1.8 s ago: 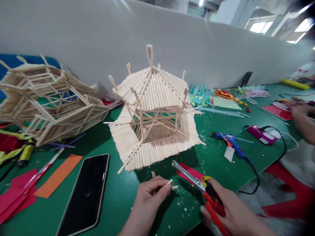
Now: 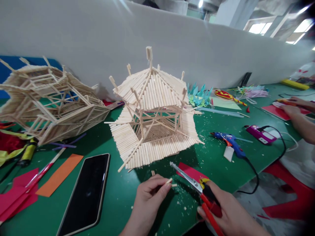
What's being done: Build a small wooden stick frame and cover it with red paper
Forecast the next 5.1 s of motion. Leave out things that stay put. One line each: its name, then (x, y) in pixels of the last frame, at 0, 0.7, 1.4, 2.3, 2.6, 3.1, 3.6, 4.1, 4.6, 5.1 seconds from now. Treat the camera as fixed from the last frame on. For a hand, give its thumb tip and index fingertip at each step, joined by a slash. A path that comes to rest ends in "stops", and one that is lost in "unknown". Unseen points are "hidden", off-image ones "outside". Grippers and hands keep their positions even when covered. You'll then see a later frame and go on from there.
scissors with red and yellow handles: (202, 191) (197, 196) (212, 164) (207, 163) stops
short wooden stick: (169, 182) (168, 183) (164, 181) (168, 185) (167, 189) (169, 184) (171, 187) (166, 180) (163, 181) (160, 187)
short wooden stick: (174, 186) (174, 186) (174, 186) (172, 194) (171, 194) (173, 189) (175, 190) (172, 186) (168, 195) (170, 190)
left hand: (171, 184)/(175, 188) (172, 186)/(174, 185) (161, 181)/(163, 182) (171, 185)/(177, 191) (167, 184)/(177, 197) (172, 190)/(176, 195) (172, 193)/(177, 199) (167, 184)/(172, 190) (164, 184)/(167, 178) (161, 178)/(163, 180)
right hand: (201, 207)/(198, 193) (197, 210)/(198, 199) (216, 172)/(214, 160) (170, 180)/(169, 183) (168, 179)/(168, 182) (169, 175)/(169, 179) (168, 178)/(166, 182) (169, 172)/(169, 179) (166, 179)/(166, 187) (169, 177)/(169, 177)

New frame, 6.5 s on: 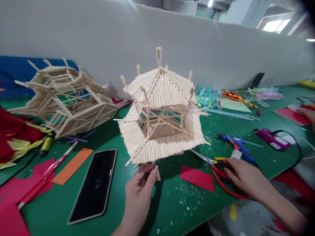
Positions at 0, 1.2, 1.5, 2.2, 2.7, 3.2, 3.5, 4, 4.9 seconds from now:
scissors with red and yellow handles: (213, 163) (193, 191) (193, 193) (193, 197) (193, 195) (200, 191) (214, 165) (211, 163) (211, 163)
short wooden stick: (157, 168) (166, 181) (167, 181) (167, 181) (165, 177) (169, 176) (157, 171) (169, 186) hidden
left hand: (157, 172)/(157, 168) (166, 178)/(168, 175) (167, 178)/(169, 175) (168, 181)/(171, 182) (167, 181)/(170, 181) (168, 178)/(171, 179) (157, 174)/(159, 175) (167, 188)/(168, 191) (152, 177)/(153, 173)
right hand: (225, 168)/(224, 165) (205, 222)/(195, 184) unknown

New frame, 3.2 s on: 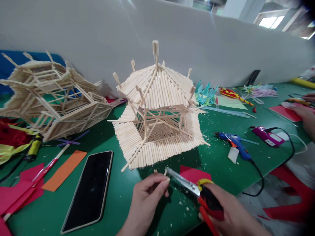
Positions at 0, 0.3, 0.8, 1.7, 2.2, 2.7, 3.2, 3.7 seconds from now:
scissors with red and yellow handles: (199, 191) (212, 164) (208, 161) stops
short wooden stick: (168, 180) (156, 175) (169, 190) hidden hidden (161, 176) (161, 174) (160, 171)
left hand: (167, 182)/(170, 182) (155, 178)/(158, 179) (167, 192)/(168, 196) (150, 180)/(151, 175) (157, 180)/(160, 174) (161, 181)/(160, 174) (158, 174)/(161, 175) (165, 174)/(167, 175)
right hand: (205, 208)/(198, 188) (222, 178)/(220, 163) (176, 194)/(168, 184) (170, 175)/(165, 175) (169, 172)/(163, 171) (168, 173)/(164, 174) (169, 170)/(162, 168) (169, 172)/(162, 173)

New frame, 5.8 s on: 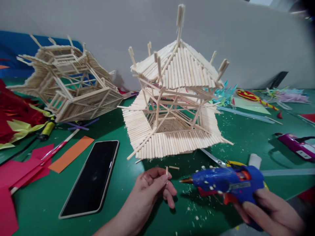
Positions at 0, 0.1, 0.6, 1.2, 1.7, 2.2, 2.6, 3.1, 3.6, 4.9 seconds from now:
blue hot glue gun: (231, 182) (222, 177) (212, 173) (211, 173) (211, 171) (211, 172) (212, 170) (231, 161) (259, 152) (248, 153)
short wooden stick: (174, 168) (174, 168) (174, 168) (174, 168) (174, 168) (174, 168) (174, 168) (174, 168) (174, 168) (178, 175)
left hand: (169, 173)/(172, 179) (169, 173)/(172, 179) (168, 173)/(171, 178) (168, 173)/(171, 179) (169, 173)/(171, 180) (169, 173)/(172, 181) (168, 172)/(172, 180) (168, 172)/(172, 179) (167, 172)/(171, 176) (165, 169)/(168, 171)
right hand: (238, 202)/(244, 215) (226, 201)/(234, 212) (217, 192)/(226, 205) (216, 191)/(223, 201) (217, 190)/(226, 204) (217, 193)/(225, 202) (218, 190)/(227, 203) (236, 180)/(234, 183) (259, 163)/(265, 161) (184, 177)/(180, 177)

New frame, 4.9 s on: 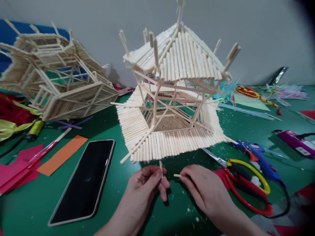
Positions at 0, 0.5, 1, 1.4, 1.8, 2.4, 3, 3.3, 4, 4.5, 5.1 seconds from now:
short wooden stick: (178, 176) (173, 170) (171, 171) stops
left hand: (163, 170)/(167, 172) (168, 174)/(173, 181) (168, 175)/(172, 182) (169, 175)/(171, 184) (169, 175)/(170, 185) (169, 175)/(170, 185) (168, 175)/(169, 186) (169, 176)/(169, 187) (169, 175)/(170, 186) (167, 174)/(169, 184) (169, 176)/(170, 186)
right hand: (184, 177)/(180, 178) (182, 173)/(176, 172) (181, 174)/(175, 172) (180, 174)/(174, 173) (179, 175)/(174, 174) (179, 175)/(173, 173) (179, 175)/(173, 173) (179, 175)/(172, 174) (179, 175)/(172, 173) (179, 176)/(172, 168) (179, 175)/(170, 174)

